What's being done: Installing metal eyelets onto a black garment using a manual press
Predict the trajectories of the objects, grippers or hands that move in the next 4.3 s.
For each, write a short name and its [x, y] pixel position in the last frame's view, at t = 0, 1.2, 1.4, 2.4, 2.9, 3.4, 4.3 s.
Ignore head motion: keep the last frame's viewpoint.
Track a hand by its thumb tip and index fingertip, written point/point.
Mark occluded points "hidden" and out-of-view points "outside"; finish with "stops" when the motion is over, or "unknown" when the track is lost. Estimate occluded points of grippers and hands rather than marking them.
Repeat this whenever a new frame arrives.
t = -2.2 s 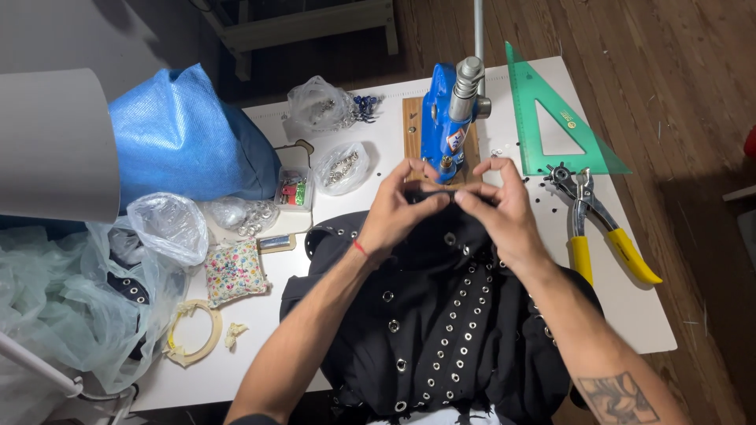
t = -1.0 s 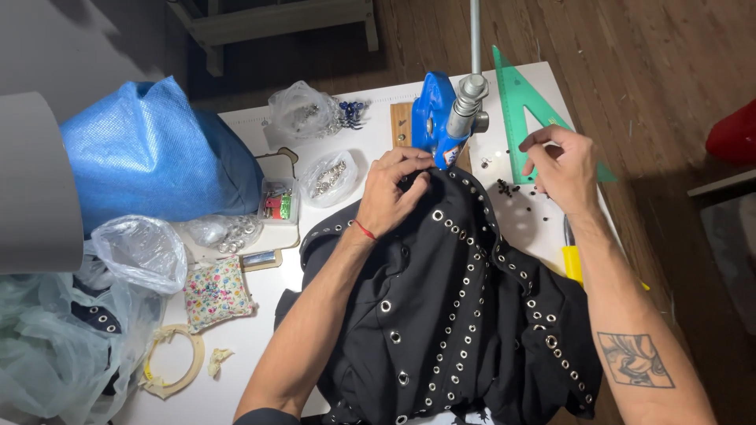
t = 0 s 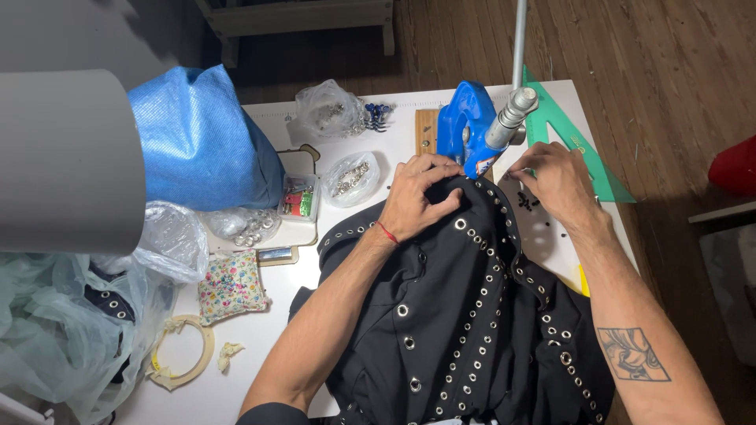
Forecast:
black garment with eyelets: [455, 307] [452, 308] [453, 309] [453, 306] [455, 302] [455, 306] [453, 290]
blue-handled press lever: [520, 41] [520, 41] [520, 41] [520, 41] [525, 25] [548, 45] [624, 112]
right hand: [511, 173]/[517, 172] [472, 182]/[483, 180] [473, 183]/[485, 179] [513, 136]/[512, 136] outside unknown

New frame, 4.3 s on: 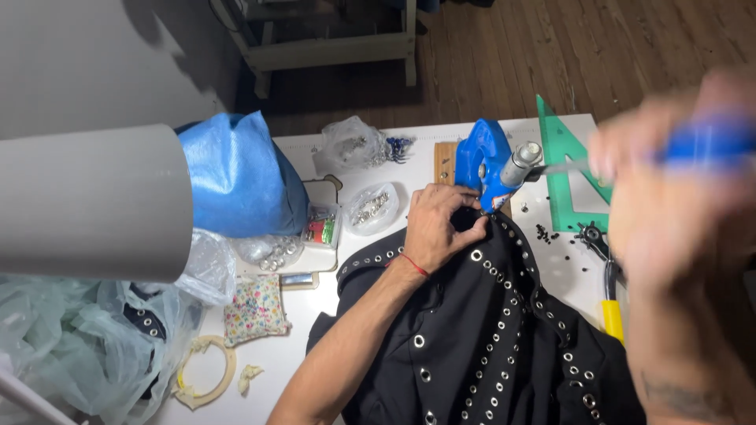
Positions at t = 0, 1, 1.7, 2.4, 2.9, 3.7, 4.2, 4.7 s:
black garment with eyelets: [470, 321] [477, 336] [483, 359] [479, 366] stops
blue-handled press lever: [632, 159] [540, 72] stops
left hand: [485, 220]/[478, 206] [463, 209]/[462, 211] [498, 262]/[501, 244] [512, 266]/[506, 249] [513, 266]/[506, 244] [517, 260]/[516, 237] [520, 265]/[518, 245] [518, 262]/[515, 245]
right hand: [727, 162]/[660, 134] [532, 213]/[526, 204] [506, 247]/[506, 237] [519, 267]/[517, 232] [523, 264]/[529, 240] [538, 256]/[533, 243] [529, 262]/[533, 247] [528, 257]/[536, 238]

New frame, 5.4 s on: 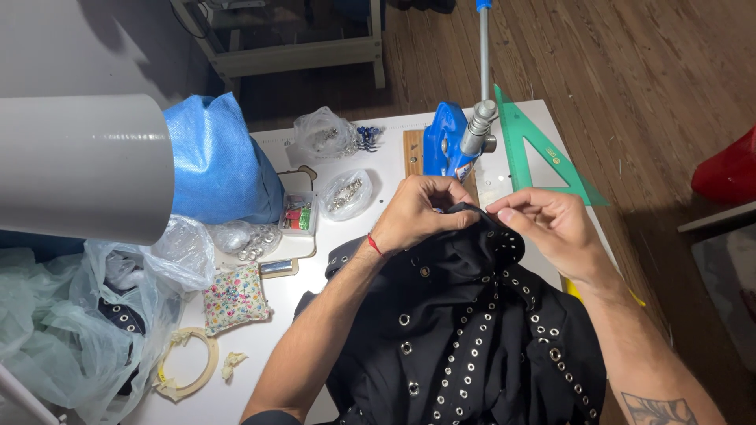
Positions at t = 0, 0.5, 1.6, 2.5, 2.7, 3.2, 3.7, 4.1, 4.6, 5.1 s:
black garment with eyelets: [455, 325] [456, 326] [455, 324] [453, 310] [452, 307] [451, 304] [458, 302] [454, 301] [447, 299] [444, 302]
left hand: [480, 221]/[476, 210] [482, 221]/[479, 205] [482, 218]/[466, 185] [454, 199]/[433, 185] [450, 186]/[433, 175] [439, 183]/[445, 176] [452, 191]/[448, 179] stops
right hand: [493, 221]/[492, 208] [494, 218]/[505, 201] [495, 216]/[525, 185] [461, 198]/[470, 194] [460, 187]/[466, 184] [458, 186]/[463, 183] [508, 175]/[505, 168] [488, 177]/[491, 182] [460, 190]/[464, 185] [454, 191]/[468, 188]

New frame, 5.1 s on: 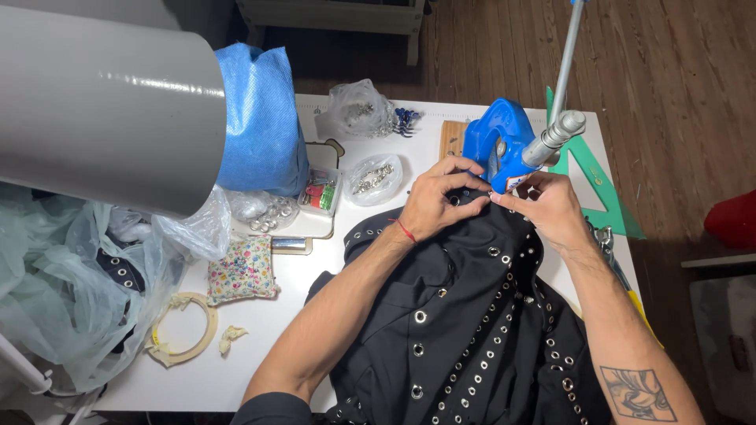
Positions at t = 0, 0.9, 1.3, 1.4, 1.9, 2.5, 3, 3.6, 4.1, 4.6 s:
black garment with eyelets: [463, 313] [469, 305] [469, 310] [470, 314] [463, 308] [464, 308] [464, 312] [485, 370] [462, 396] outside
blue-handled press lever: [567, 54] [572, 40] [654, 61] [653, 91] [646, 158] [653, 133] [560, 75] [560, 75] [560, 75] hidden
left hand: [490, 199]/[490, 186] [490, 196]/[486, 191] [491, 197]/[489, 190] [490, 198]/[488, 191] [490, 204]/[485, 188] [491, 203]/[487, 190] [480, 183]/[482, 161] [439, 282]/[445, 252] [344, 346]/[353, 364] [356, 384]/[376, 389]
right hand: [494, 198]/[508, 197] outside outside outside/[732, 30] outside/[716, 197] [722, 148]/[693, 110] [523, 206]/[521, 190] [553, 311]/[542, 282] [572, 396]/[577, 385] [514, 410]/[526, 386]

